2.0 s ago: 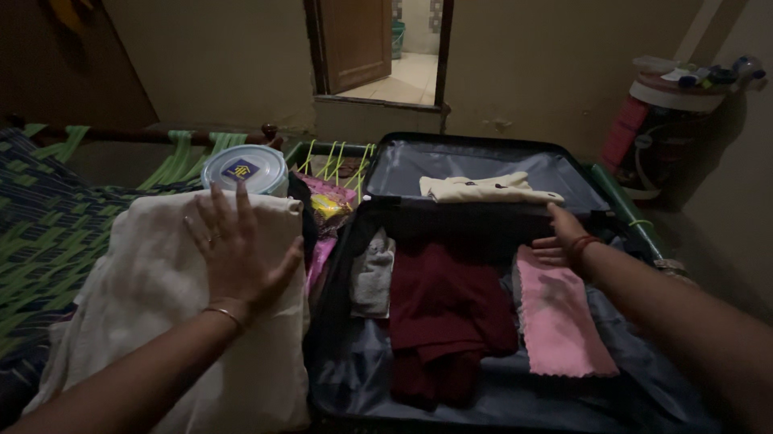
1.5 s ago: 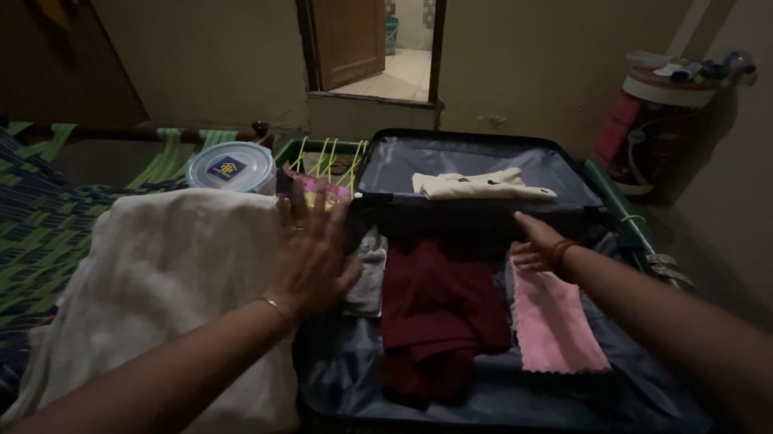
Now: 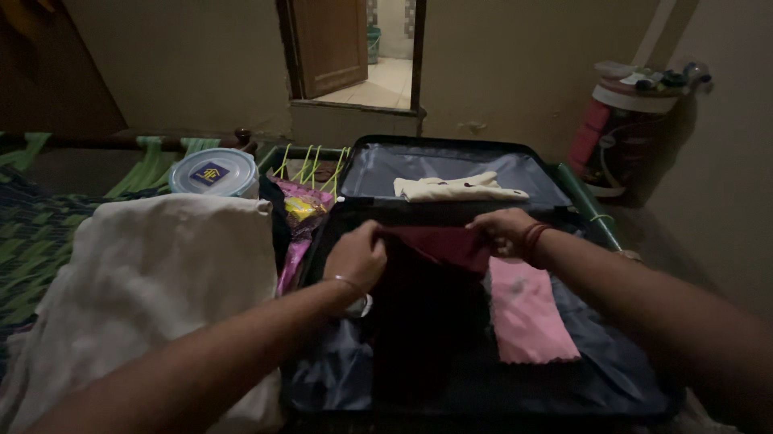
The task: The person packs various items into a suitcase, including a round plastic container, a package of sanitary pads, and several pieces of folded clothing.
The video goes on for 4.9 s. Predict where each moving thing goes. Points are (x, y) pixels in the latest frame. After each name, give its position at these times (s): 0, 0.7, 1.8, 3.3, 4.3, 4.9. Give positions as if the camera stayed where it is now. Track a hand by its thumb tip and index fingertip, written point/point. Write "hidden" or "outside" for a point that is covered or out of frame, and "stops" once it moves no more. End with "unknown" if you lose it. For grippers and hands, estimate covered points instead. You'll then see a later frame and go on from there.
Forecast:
maroon long-sleeved top: (431, 295) (423, 289) (427, 256) (449, 285) (444, 308) (443, 279)
left hand: (380, 238)/(379, 231) (430, 199)/(410, 180) (380, 176)/(365, 164) (415, 228)/(397, 191) (403, 242)/(390, 257) (392, 242)/(378, 206)
right hand: (469, 226)/(476, 227) (425, 257)/(435, 185) (478, 147)/(469, 142) (624, 127)/(603, 127) (416, 303)/(420, 275) (497, 250)/(477, 240)

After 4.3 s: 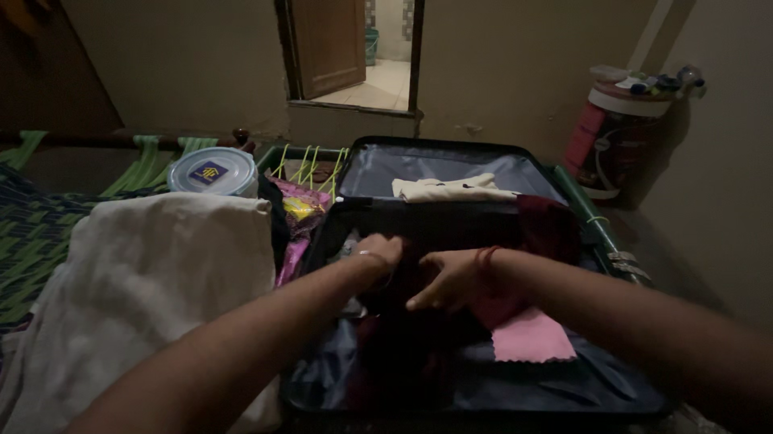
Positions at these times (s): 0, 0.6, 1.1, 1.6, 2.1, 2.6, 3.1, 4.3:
maroon long-sleeved top: (441, 307) (443, 277) (432, 273) (455, 195) (464, 201) (453, 228) (450, 255) (474, 143)
left hand: (400, 241)/(386, 255) (389, 241)/(375, 205) (347, 201)/(348, 197) (328, 59)/(325, 48) (328, 124)/(297, 141) (326, 143)/(337, 118) (330, 225)/(349, 215) (292, 33)/(284, 24)
right hand: (413, 302)/(417, 274) (493, 249)/(474, 239) (476, 266)/(478, 237) (564, 111)/(557, 92) (631, 101)/(617, 105) (567, 145)/(569, 158) (592, 246)/(559, 239) (627, 24)/outside

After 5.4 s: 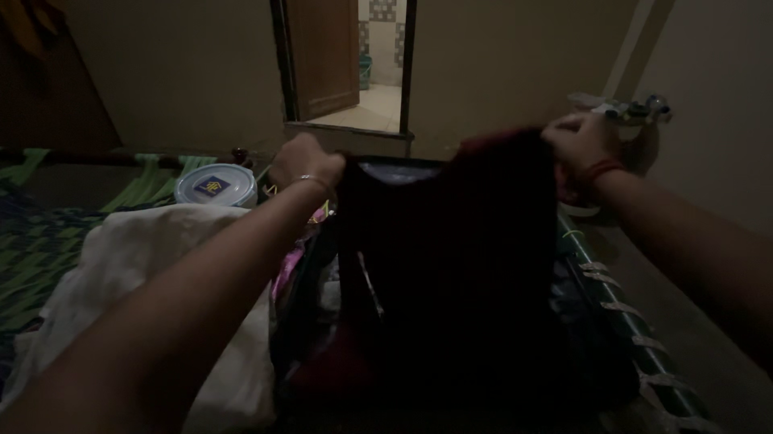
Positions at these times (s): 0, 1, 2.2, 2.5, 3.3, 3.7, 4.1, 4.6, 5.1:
maroon long-sleeved top: (453, 271) (438, 293) (434, 284) (436, 285) (436, 284) (437, 284) (444, 282) (439, 273) (443, 278)
left hand: (337, 158)/(318, 156) (383, 254)/(365, 221) (351, 370)/(338, 360) (361, 374)/(320, 343) (320, 343)/(319, 345) (300, 270)/(295, 279) (342, 191)/(349, 185) (451, 380)/(455, 347) (387, 318)/(382, 311)
right hand: (552, 124)/(557, 120) (462, 242)/(463, 214) (482, 384)/(464, 333) (489, 382)/(463, 337) (487, 381)/(462, 336) (485, 373)/(463, 335) stops

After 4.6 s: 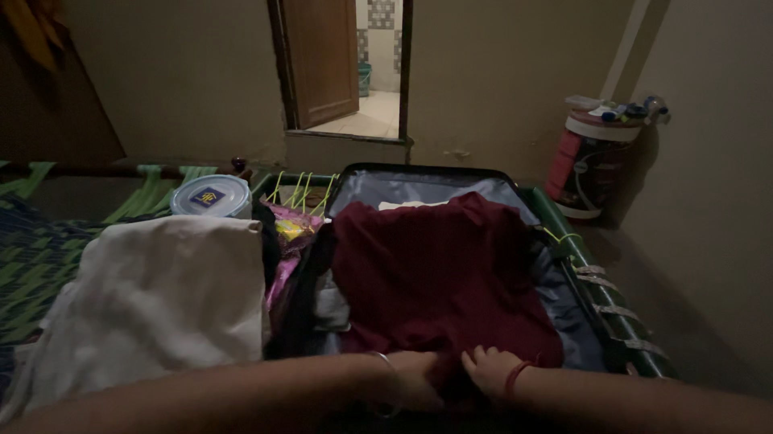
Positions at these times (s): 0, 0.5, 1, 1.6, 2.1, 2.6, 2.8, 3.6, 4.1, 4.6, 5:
maroon long-sleeved top: (437, 289) (443, 294) (448, 299) (438, 296) (435, 298) (435, 299) (434, 302) (432, 300) (436, 302) (425, 295) (423, 299)
left hand: (449, 411)/(455, 372) (381, 341)/(377, 333) (390, 345)/(387, 344) (398, 329)/(392, 349) (424, 317)/(424, 344) (427, 319)/(412, 338) (408, 331)/(398, 337) (430, 352)/(409, 326) (431, 352)/(410, 327) (428, 366)/(411, 335) (425, 372)/(413, 337)
right hand: (488, 398)/(464, 356) (486, 398)/(467, 353) (488, 396)/(470, 355) (436, 358)/(450, 342) (426, 349)/(449, 318) (458, 362)/(448, 339) (469, 372)/(454, 341) (497, 285)/(514, 271) (520, 269)/(531, 266) (478, 233)/(482, 223) (439, 312)/(442, 298)

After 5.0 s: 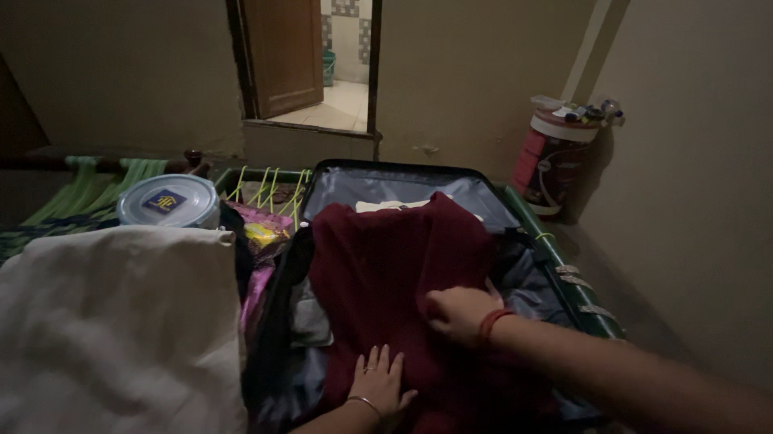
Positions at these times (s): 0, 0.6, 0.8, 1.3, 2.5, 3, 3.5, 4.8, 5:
maroon long-sleeved top: (411, 311) (407, 308) (408, 309) (407, 309) (409, 313) (414, 310) (411, 300) (405, 272) (405, 274)
left hand: (415, 392)/(398, 352) (409, 396)/(398, 352) (405, 398)/(395, 355) (412, 356)/(404, 344) (386, 369)/(376, 330) (366, 300)/(361, 271) (340, 246)/(319, 218) (328, 171)/(332, 161) (326, 178)/(326, 168)
right hand: (433, 328)/(433, 310) (422, 324)/(431, 308) (408, 341)/(417, 328) (419, 359)/(429, 333) (446, 370)/(427, 338) (460, 271)/(453, 248) (461, 213)/(479, 200) (454, 152)/(464, 149) (456, 164)/(458, 158)

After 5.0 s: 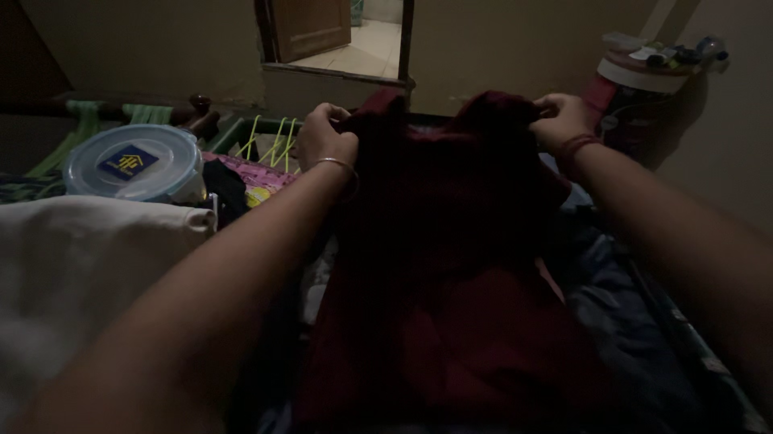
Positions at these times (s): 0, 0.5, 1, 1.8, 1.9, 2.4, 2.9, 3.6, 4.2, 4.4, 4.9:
maroon long-sleeved top: (444, 265) (439, 289) (441, 319) (447, 339) (450, 337) (455, 345) (448, 326) stops
left hand: (344, 134)/(345, 119) (327, 208)/(335, 181) (340, 368)/(360, 336) outside/(381, 374) outside/(390, 381) (390, 413)/(387, 356) (346, 334)/(337, 353) (346, 336)/(340, 349) (335, 332)/(322, 325) (337, 334)/(325, 332) (347, 331)/(330, 330)
right hand: (524, 118)/(527, 108) (536, 183)/(530, 175) (556, 354)/(542, 337) (556, 375)/(521, 360) (551, 400)/(513, 377) (543, 355)/(519, 340) (540, 301)/(558, 309) (527, 314)/(524, 318) (533, 324)/(539, 330) (511, 305)/(514, 306) (530, 313)/(530, 315)

